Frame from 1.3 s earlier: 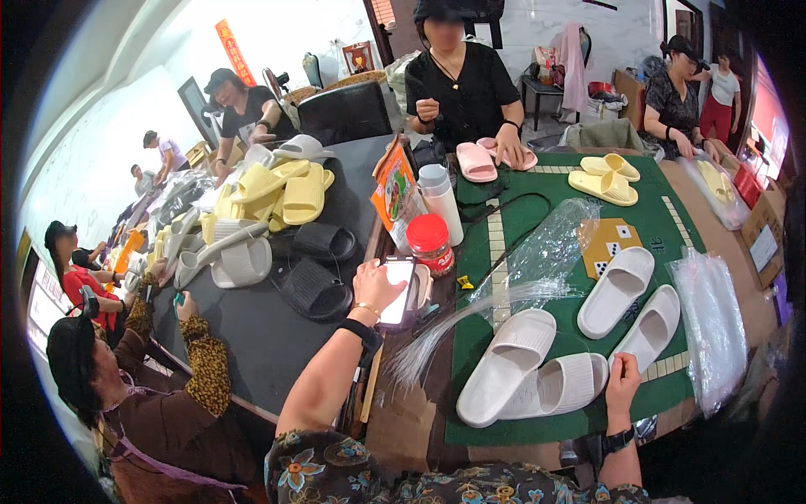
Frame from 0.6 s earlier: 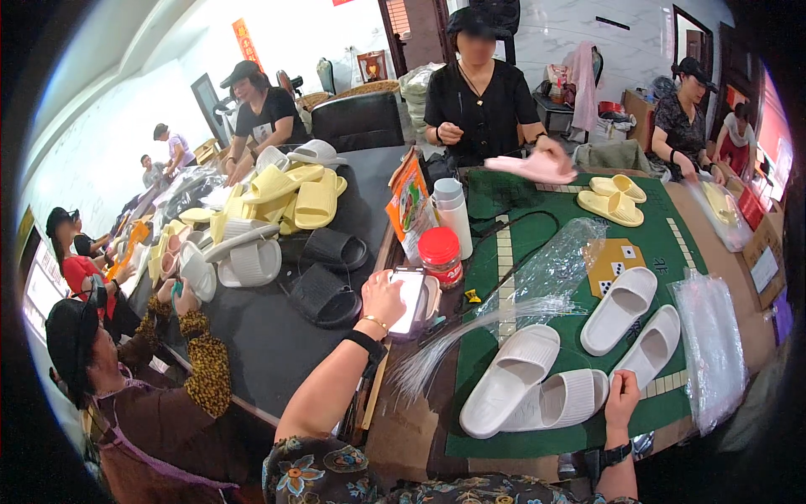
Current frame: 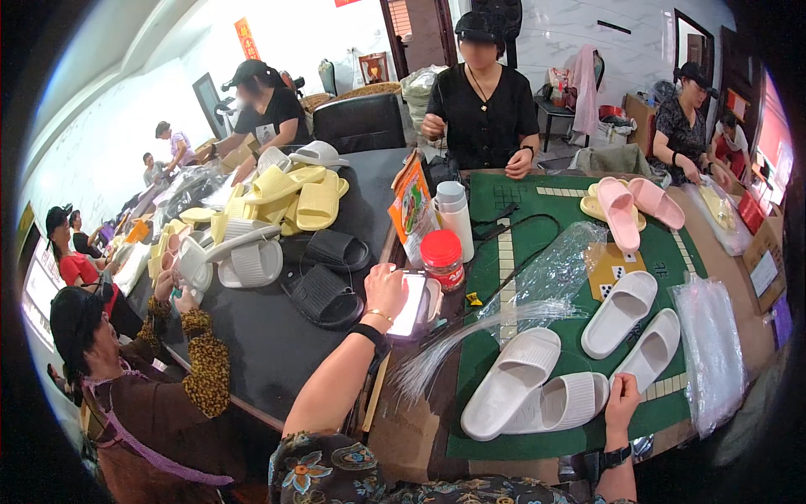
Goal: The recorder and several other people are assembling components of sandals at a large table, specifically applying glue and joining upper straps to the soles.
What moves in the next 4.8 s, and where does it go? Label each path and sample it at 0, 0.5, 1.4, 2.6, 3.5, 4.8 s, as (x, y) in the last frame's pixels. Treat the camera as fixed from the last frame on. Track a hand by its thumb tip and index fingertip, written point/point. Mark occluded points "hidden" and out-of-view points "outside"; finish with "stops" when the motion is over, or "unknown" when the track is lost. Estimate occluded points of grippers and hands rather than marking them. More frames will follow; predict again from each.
white slide sandal: (511, 382) (511, 382) (511, 382) (513, 379) (483, 401) (490, 408)
white slide sandal: (555, 403) (555, 403) (555, 403) (546, 403) (558, 411) (539, 413)
left hand: (403, 282)/(400, 278) (408, 289)/(399, 280) (400, 298)/(401, 285) (496, 399)/(490, 366) (462, 412)/(456, 391) (471, 360)/(468, 337)
right hand: (620, 380)/(618, 379) (620, 379)/(618, 378) (621, 379)/(619, 378) (563, 389)/(572, 373) (575, 397)/(562, 377) (527, 322)/(530, 318)

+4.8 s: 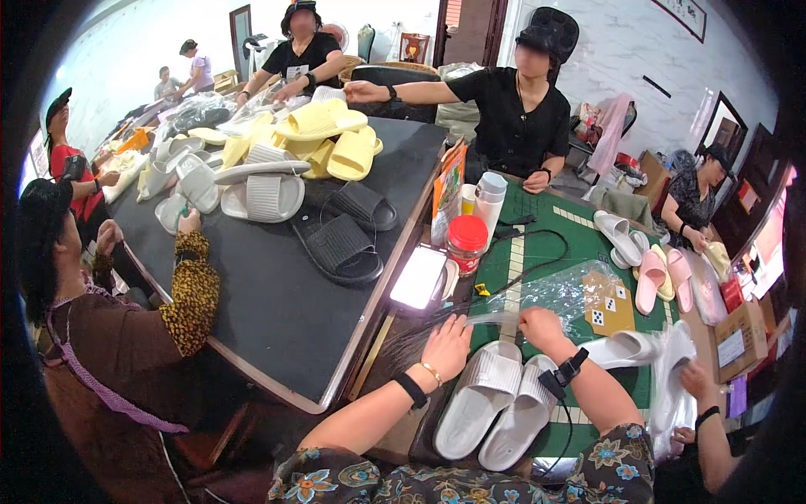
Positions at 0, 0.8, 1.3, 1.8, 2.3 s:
thin clear plastic tie: hidden hidden (519, 314) (529, 308) (553, 298)
right hand: (522, 325)/(525, 323) (525, 318)/(524, 317) (535, 310)/(535, 310) (544, 305)/(545, 307) (571, 292)/(570, 296)

